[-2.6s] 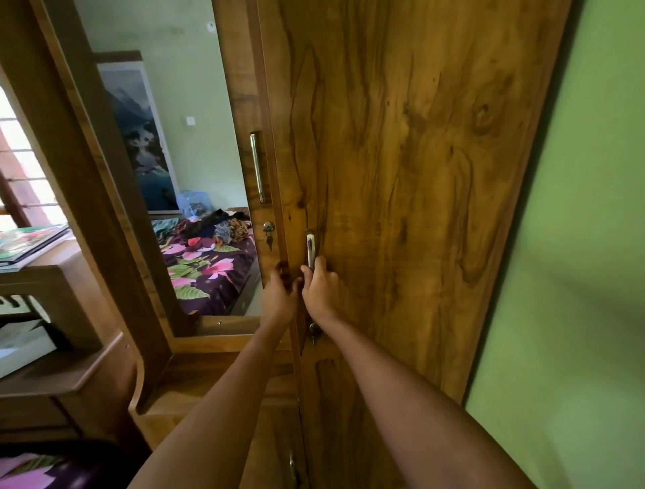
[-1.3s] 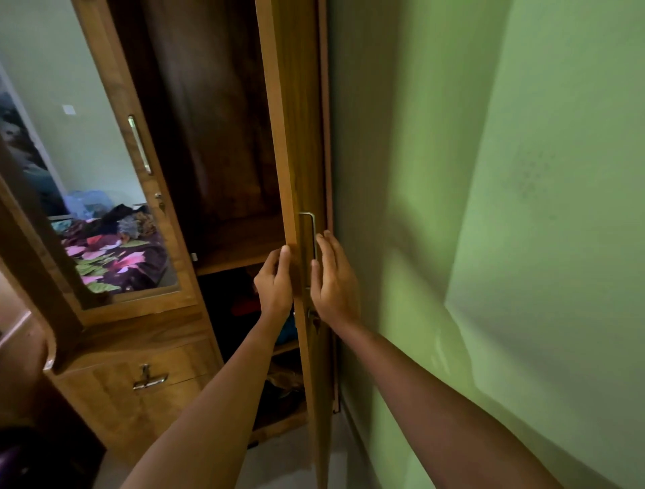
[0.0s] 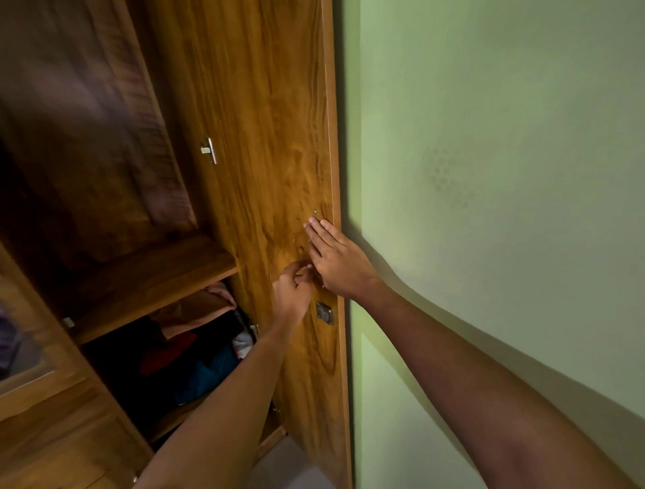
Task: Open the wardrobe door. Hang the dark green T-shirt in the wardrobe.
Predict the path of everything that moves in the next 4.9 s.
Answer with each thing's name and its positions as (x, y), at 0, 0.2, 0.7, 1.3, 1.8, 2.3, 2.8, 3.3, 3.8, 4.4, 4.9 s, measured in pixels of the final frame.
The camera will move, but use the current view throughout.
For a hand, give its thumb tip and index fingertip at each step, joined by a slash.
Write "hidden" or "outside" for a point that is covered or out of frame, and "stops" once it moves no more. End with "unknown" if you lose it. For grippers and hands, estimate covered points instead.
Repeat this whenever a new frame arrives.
wooden wardrobe door: (277, 202) (273, 211) (307, 248) stops
left hand: (306, 268)/(307, 262) (332, 284)/(330, 280) (613, 447)/(603, 441) unknown
right hand: (317, 263)/(317, 245) (348, 289)/(341, 267) outside unknown

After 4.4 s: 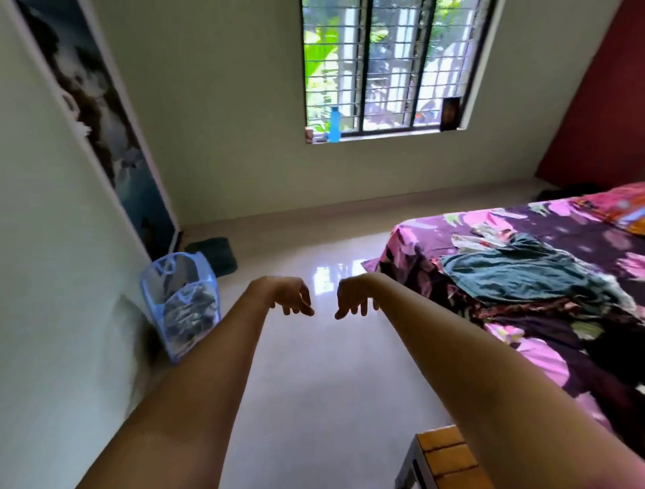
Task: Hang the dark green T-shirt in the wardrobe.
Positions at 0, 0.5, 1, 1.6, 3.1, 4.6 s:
dark green T-shirt on purple hanger: (524, 274) (524, 274) (524, 274) (524, 274) (536, 292) (530, 242)
left hand: (316, 310)/(310, 304) (362, 235)/(360, 236) (424, 203)/(424, 206) (504, 198)/(501, 201) (572, 253)/(574, 257) (585, 182)/(583, 188)
right hand: (338, 317)/(349, 309) (378, 239)/(388, 241) (438, 210)/(444, 212) (517, 204)/(523, 207) (597, 272)/(602, 271) (618, 198)/(619, 207)

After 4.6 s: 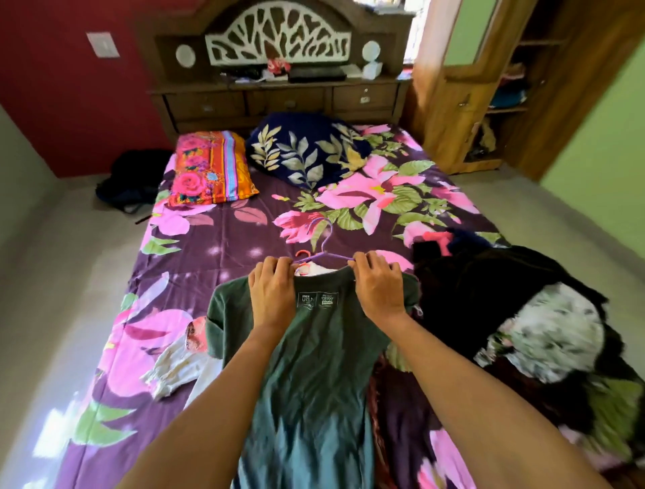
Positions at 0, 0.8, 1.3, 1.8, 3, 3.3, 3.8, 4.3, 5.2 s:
dark green T-shirt on purple hanger: (314, 388) outside hidden hidden hidden outside outside outside outside

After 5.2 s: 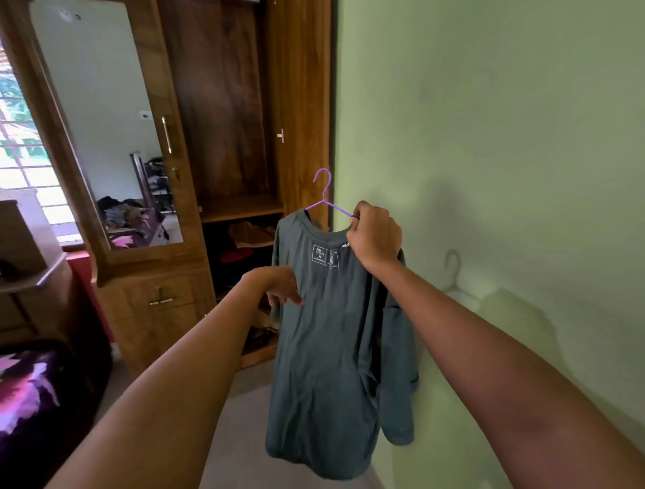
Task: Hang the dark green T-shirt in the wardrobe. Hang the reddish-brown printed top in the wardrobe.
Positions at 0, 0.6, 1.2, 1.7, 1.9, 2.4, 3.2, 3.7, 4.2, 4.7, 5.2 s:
dark green T-shirt on purple hanger: (333, 348) (295, 212) (254, 116) (248, 76) (246, 76) (256, 76) (272, 114) (272, 114) (272, 114) hidden hidden
left hand: (302, 298)/(294, 290) (265, 177)/(263, 173) (240, 113)/(236, 112) (228, 73)/(223, 69) (229, 71)/(224, 66) (237, 82)/(231, 79) (243, 93)/(240, 91) (258, 120)/(260, 119) (306, 154)/(316, 152) (338, 317)/(382, 323) unknown
right hand: (356, 216)/(356, 211) (292, 125)/(293, 123) (260, 43)/(259, 40) (249, 9)/(248, 6) (245, 13)/(245, 8) (249, 16)/(247, 9) (247, 79)/(249, 71) (261, 111)/(265, 108) (307, 150)/(325, 149) (333, 340)/(368, 381) unknown

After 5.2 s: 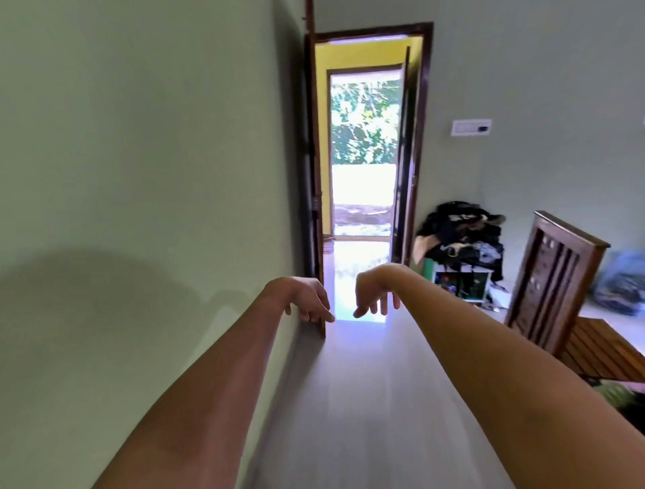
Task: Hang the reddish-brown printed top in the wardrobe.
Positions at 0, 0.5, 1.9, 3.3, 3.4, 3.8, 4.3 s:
left hand: (337, 321)/(329, 316) (384, 261)/(379, 261) (458, 191)/(457, 192) (629, 196)/(633, 198) (643, 198)/outside outside outside
right hand: (358, 318)/(369, 307) (397, 262)/(403, 259) (466, 192)/(472, 195) (635, 200)/outside outside outside outside

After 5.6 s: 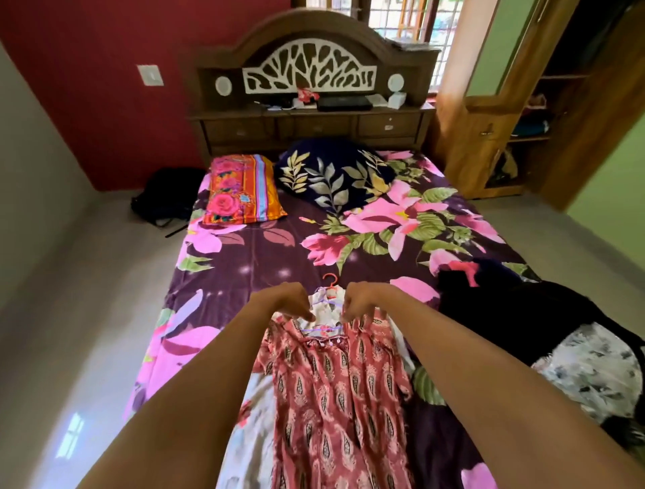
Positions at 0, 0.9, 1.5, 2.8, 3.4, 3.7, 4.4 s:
reddish-brown printed top on purple hanger: (338, 403) (332, 387) (331, 408) (349, 410) outside outside hidden
left hand: (313, 315)/(305, 310) (315, 306)/(311, 304) (316, 320)/(311, 319) (338, 327)/(332, 315) outside unknown
right hand: (345, 319)/(355, 312) (343, 296)/(342, 296) (348, 309)/(345, 312) (392, 299)/(393, 303) outside unknown

